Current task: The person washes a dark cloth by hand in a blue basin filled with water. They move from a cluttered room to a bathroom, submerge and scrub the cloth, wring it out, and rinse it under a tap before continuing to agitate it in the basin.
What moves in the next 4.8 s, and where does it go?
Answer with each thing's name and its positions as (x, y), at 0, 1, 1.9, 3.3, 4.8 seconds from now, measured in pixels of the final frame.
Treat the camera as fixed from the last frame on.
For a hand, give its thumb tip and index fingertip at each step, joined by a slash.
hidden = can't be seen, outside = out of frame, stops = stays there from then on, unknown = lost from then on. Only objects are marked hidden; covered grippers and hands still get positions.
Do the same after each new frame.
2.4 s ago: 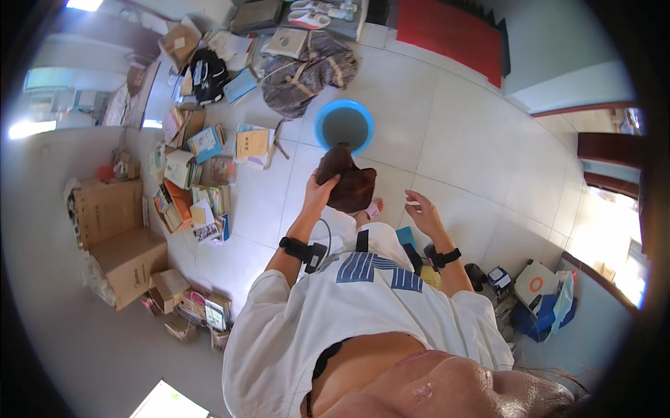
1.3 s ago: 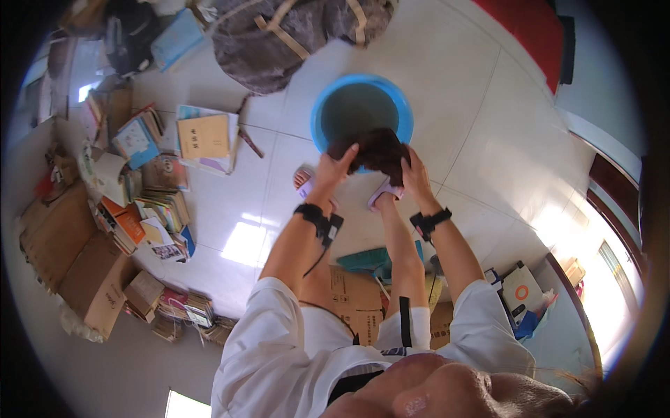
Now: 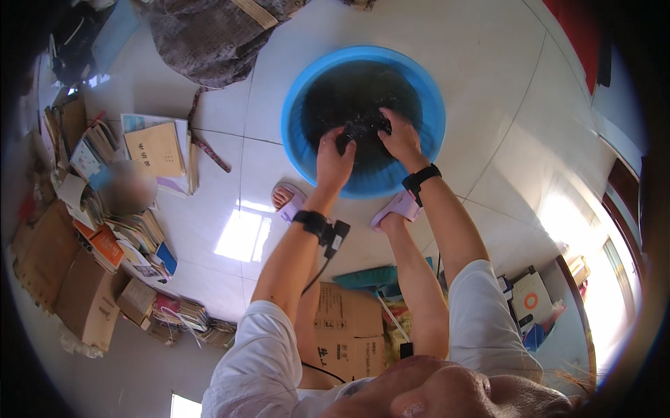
blue plastic basin: (363, 119) (363, 119) (365, 124) outside outside
dark brown cloth: (363, 125) (358, 130) (116, 209) stops
left hand: (352, 143)/(340, 129) (356, 144)/(370, 145) (321, 155)/(304, 146) outside outside
right hand: (381, 131)/(380, 111) (374, 145)/(372, 129) (439, 119)/(446, 96) unknown

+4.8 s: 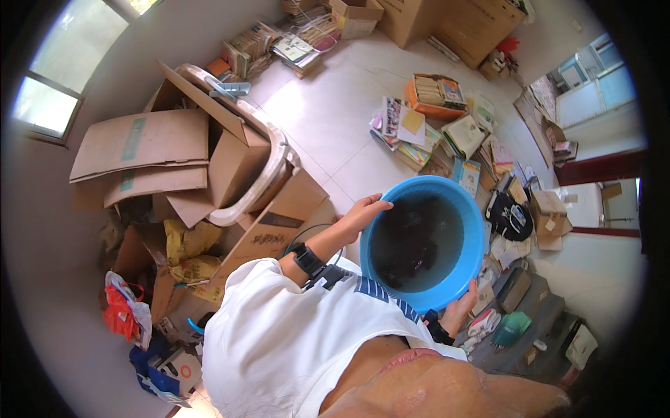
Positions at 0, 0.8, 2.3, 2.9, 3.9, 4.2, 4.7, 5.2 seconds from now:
blue plastic basin: (422, 245) (389, 107) outside outside (478, 5) (499, 15) (520, 24) (539, 39)
left hand: (391, 204)/(386, 198) (332, 77)/(331, 86) outside outside outside outside (524, 9)/(525, 16) (537, 23)/(538, 28)
right hand: (472, 278)/(472, 269) (452, 118)/(449, 116) (437, 16)/(437, 17) (453, 14)/(456, 18) (488, 28)/(489, 32) (509, 40)/(508, 43) (525, 43)/(524, 46) (546, 56)/(547, 58)

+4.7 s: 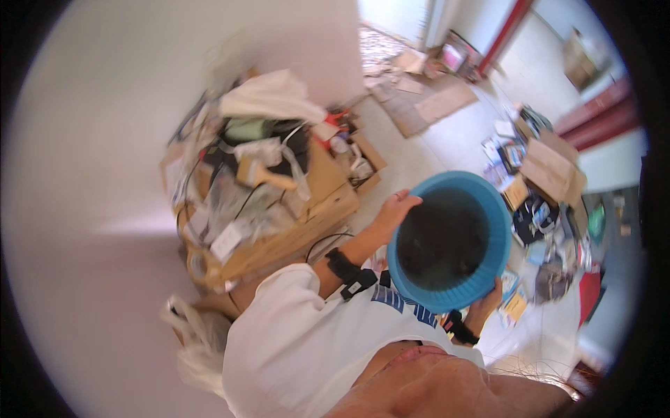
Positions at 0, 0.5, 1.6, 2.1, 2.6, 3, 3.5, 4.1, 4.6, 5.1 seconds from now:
blue plastic basin: (449, 241) (459, 172) (456, 43) (451, 19) (455, 7) outside outside outside outside outside
left hand: (419, 203)/(414, 188) (412, 131)/(420, 135) (413, 17)/(419, 23) (409, 2)/(413, 8) outside outside outside outside outside outside
right hand: (496, 278)/(492, 269) (508, 208)/(506, 202) (499, 59)/(496, 60) (486, 28)/(484, 28) (494, 18)/(490, 19) outside outside outside outside outside

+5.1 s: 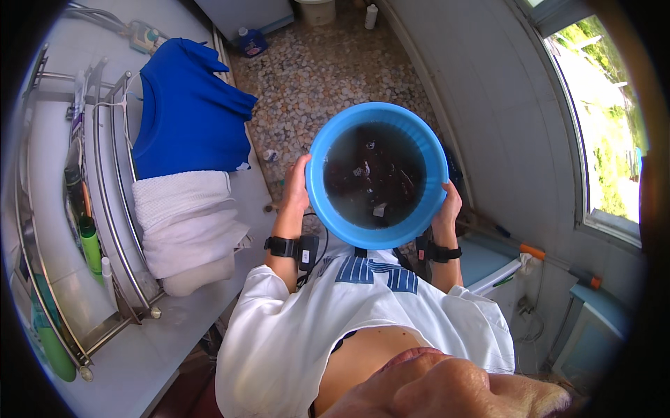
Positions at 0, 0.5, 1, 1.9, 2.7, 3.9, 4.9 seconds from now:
blue plastic basin: (377, 176) (357, 106) (318, 62) (291, 79) stops
dark brown cloth: (375, 178) (375, 178) (375, 178) (375, 178) (294, 82) (286, 89) (283, 87)
left hand: (308, 154)/(320, 158) (291, 109)/(301, 111) (273, 71)/(278, 73) (268, 97)/(273, 100) (294, 83)/(284, 80) (290, 85)/(298, 91) (283, 84)/(286, 80)
right hand: (446, 188)/(442, 179) (419, 90)/(415, 90) (365, 47)/(363, 49) (307, 60)/(306, 60) (301, 80)/(292, 77) (295, 80)/(291, 76) (285, 84)/(283, 84)

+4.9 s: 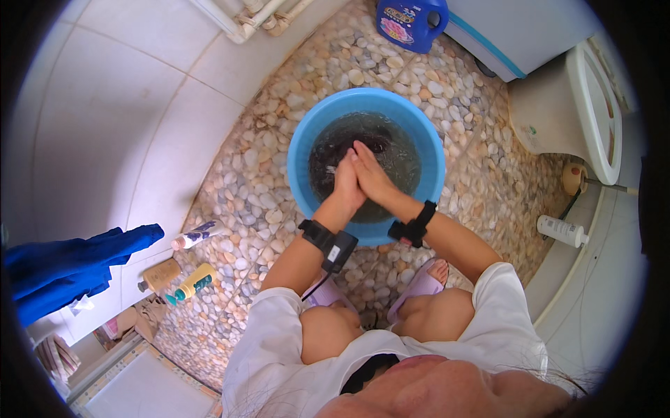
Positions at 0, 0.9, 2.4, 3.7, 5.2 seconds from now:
dark brown cloth: (352, 149) (338, 143) (379, 133) (369, 155) (373, 146)
left hand: (357, 148)/(371, 145) (311, 159)/(299, 138) (304, 173)/(305, 138) stops
right hand: (359, 154)/(360, 141) (337, 126)/(340, 113) (392, 122)/(393, 119) (389, 142)/(379, 142) (410, 130)/(414, 130)

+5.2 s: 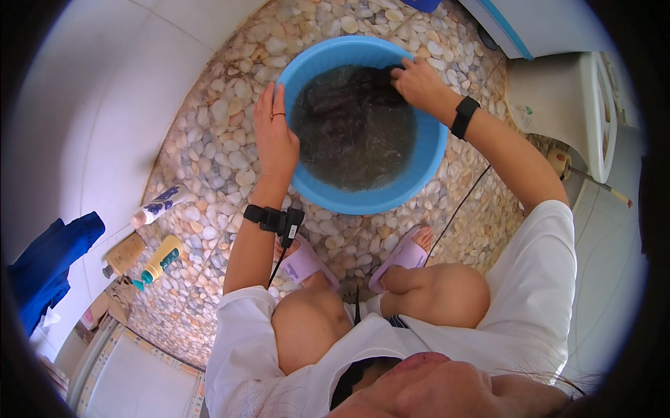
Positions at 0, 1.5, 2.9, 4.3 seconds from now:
dark brown cloth: (358, 100) (317, 162) (353, 108) (338, 127)
left hand: (279, 123)/(281, 85) (278, 120)/(279, 86) (337, 99)/(356, 104) (333, 109)/(340, 112)
right hand: (402, 86)/(405, 87) (314, 164)/(311, 164) (349, 113)/(350, 115) (347, 117)/(352, 117)

